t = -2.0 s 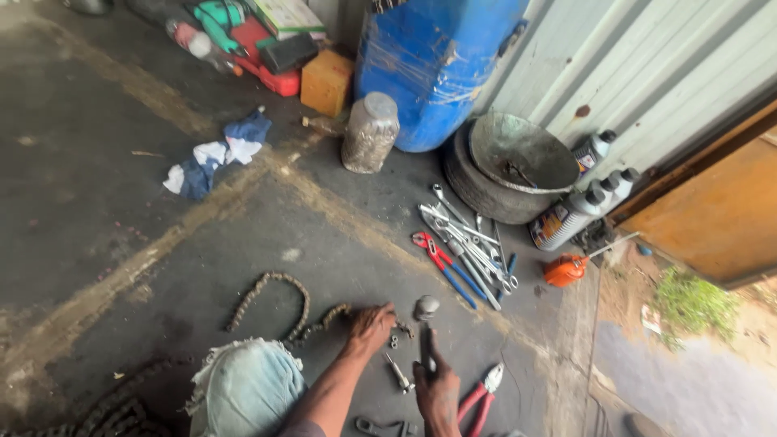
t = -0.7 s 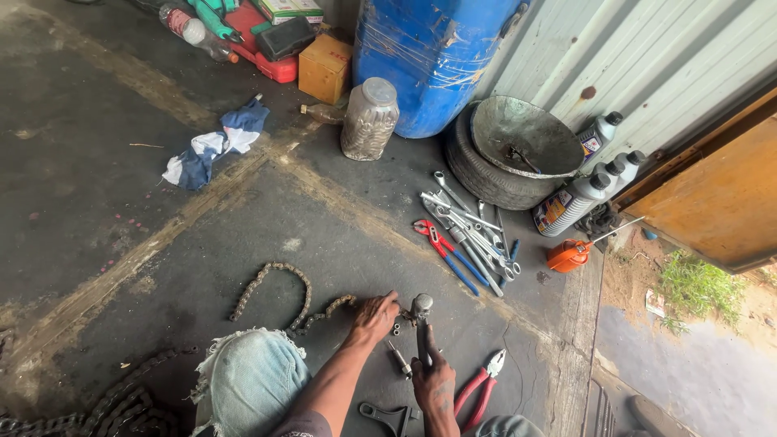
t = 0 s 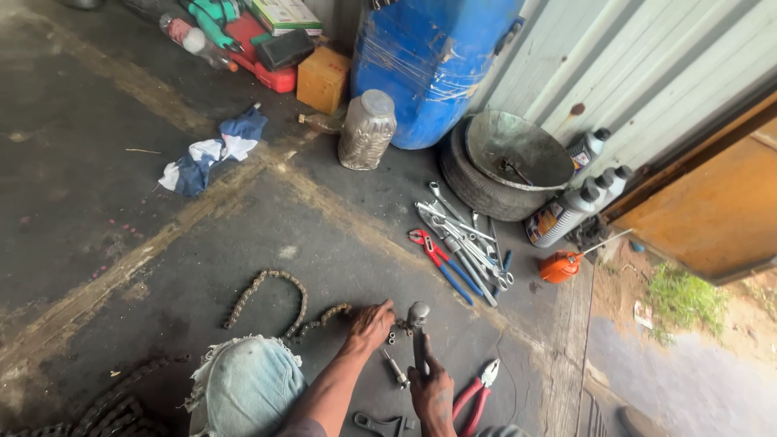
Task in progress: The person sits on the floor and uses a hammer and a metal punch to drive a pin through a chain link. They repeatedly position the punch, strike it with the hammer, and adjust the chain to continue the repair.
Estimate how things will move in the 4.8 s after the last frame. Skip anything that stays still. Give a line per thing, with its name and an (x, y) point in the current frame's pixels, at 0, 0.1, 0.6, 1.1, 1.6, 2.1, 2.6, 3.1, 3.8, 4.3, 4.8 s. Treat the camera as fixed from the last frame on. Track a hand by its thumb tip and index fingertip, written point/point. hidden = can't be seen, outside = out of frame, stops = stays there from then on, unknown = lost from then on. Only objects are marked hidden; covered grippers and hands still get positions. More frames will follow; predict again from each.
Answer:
steel hammer with black grip: (419, 345) (430, 339) (437, 343) (455, 335) (452, 342) stops
left hand: (389, 319)/(388, 318) (390, 317)/(391, 316) (388, 302)/(384, 293) (386, 312)/(384, 313) (391, 316)/(392, 308) (391, 320)/(386, 309) (395, 328)/(388, 311) (396, 330)/(394, 321) stops
right hand: (415, 372)/(429, 336) (420, 362)/(437, 327) (424, 362)/(445, 331) (442, 347)/(460, 319) (409, 344)/(406, 326) (410, 339)/(411, 317) (403, 344)/(418, 310) (418, 332)/(421, 319) (416, 335)/(419, 325) stops

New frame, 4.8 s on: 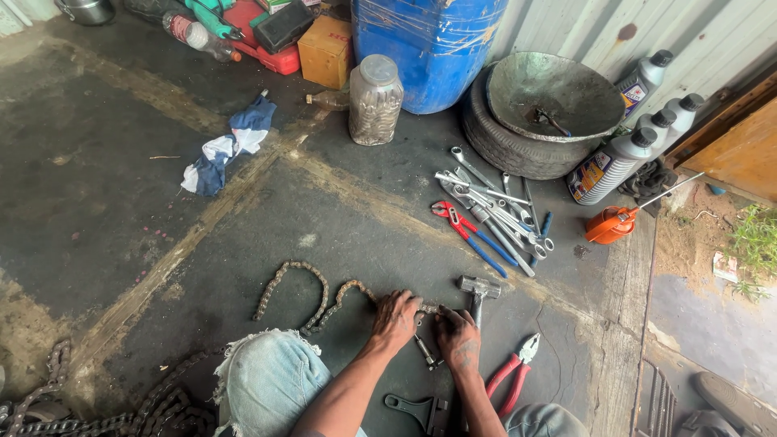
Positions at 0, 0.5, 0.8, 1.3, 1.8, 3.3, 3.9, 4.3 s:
steel hammer with black grip: (476, 323) (476, 323) (476, 323) (476, 323) (475, 323) (440, 326) stops
left hand: (421, 313)/(416, 298) (420, 312)/(416, 295) (417, 310)/(414, 301) (417, 310)/(412, 306) (412, 307)/(411, 308) (414, 306)/(412, 309) (413, 309)/(409, 312) (414, 305)/(412, 305)
right hand: (440, 317)/(442, 306) (438, 317)/(442, 305) (439, 316)/(442, 306) (439, 317)/(443, 308) (459, 336)/(489, 320) (433, 352)/(456, 324) stops

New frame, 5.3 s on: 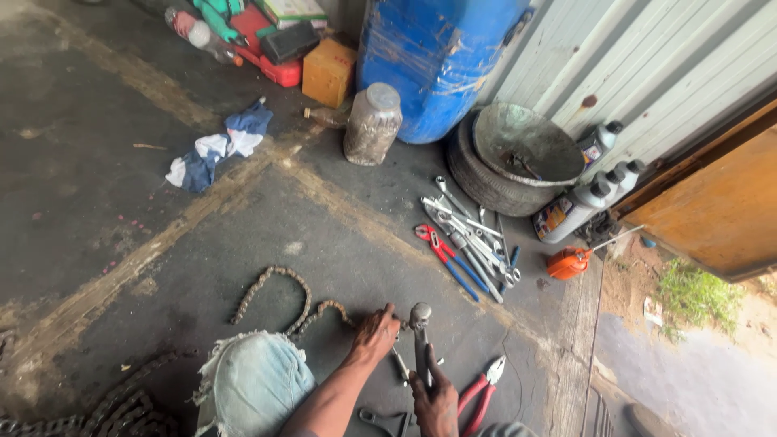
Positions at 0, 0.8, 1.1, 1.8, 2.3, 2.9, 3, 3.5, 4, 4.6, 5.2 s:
steel hammer with black grip: (421, 346) (442, 345) (422, 346) (424, 343) (433, 351) (424, 344) (421, 346) (420, 348) (428, 350) (445, 348) (444, 349)
right hand: (412, 373)/(430, 346) (434, 370)/(458, 339) (414, 370)/(432, 340) (421, 370)/(436, 340) (420, 365)/(440, 341) (415, 369)/(435, 340) (413, 370)/(433, 340) (420, 370)/(442, 344) (420, 378)/(440, 345) (432, 373)/(457, 345) (436, 370)/(457, 346)

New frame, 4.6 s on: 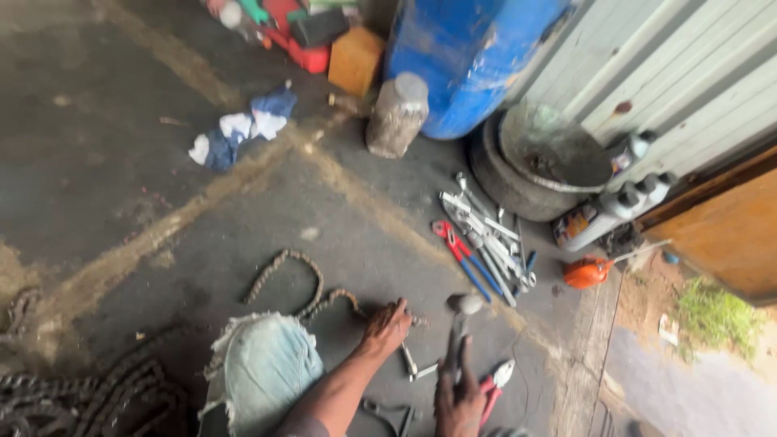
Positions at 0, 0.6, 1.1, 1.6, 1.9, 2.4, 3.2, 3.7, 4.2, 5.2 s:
steel hammer with black grip: (456, 340) (454, 341) (474, 346) (476, 329) (480, 360) stops
T-handle chain pin punch tool: (410, 363) (410, 363) (410, 363) (447, 359) (451, 401) outside (584, 414) (455, 311) (469, 302) (450, 308)
left hand: (404, 320)/(402, 319) (401, 315)/(398, 316) (404, 314)/(401, 313) (413, 343)/(419, 334) (435, 351)/(434, 341) (559, 366)/(555, 354) (550, 391)/(537, 368) (436, 298)/(428, 288) (442, 298)/(436, 288) (433, 306)/(428, 296)
right hand: (442, 364)/(468, 338) (445, 361)/(467, 339) (453, 360)/(484, 342) (439, 353)/(464, 335) (459, 369)/(481, 357) (531, 392)/(544, 376) (444, 367)/(448, 353) (437, 341)/(431, 324) (430, 329)/(426, 326) (430, 335)/(429, 323)

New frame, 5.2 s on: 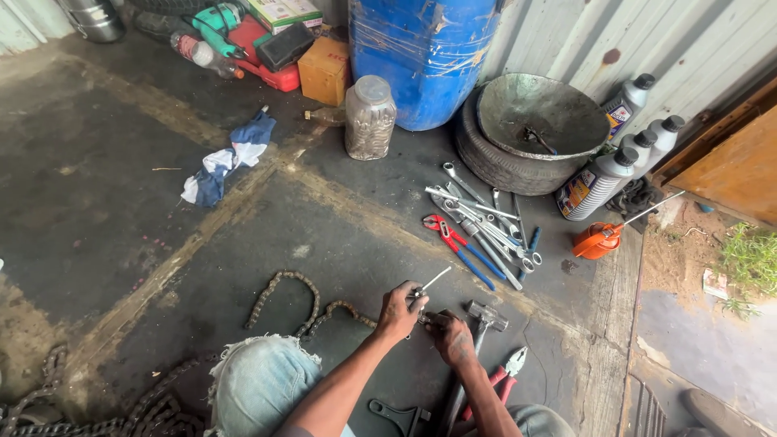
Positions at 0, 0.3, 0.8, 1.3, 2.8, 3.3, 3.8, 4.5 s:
T-handle chain pin punch tool: (415, 297) (418, 301) (421, 302) (422, 303) (429, 307) (430, 307) (428, 306) (423, 305)
left hand: (426, 298)/(420, 289) (429, 302)/(425, 292) (430, 304)/(428, 296) (430, 305)/(428, 296) (434, 311)/(432, 296) (434, 311)/(433, 296) (433, 311)/(432, 296) (428, 312)/(425, 295)
right hand: (428, 327)/(426, 316) (427, 326)/(426, 314) (427, 326)/(428, 318) (427, 325)/(429, 316) (426, 325)/(432, 320) (426, 324)/(433, 320) (426, 324)/(430, 320) (431, 326)/(444, 304)

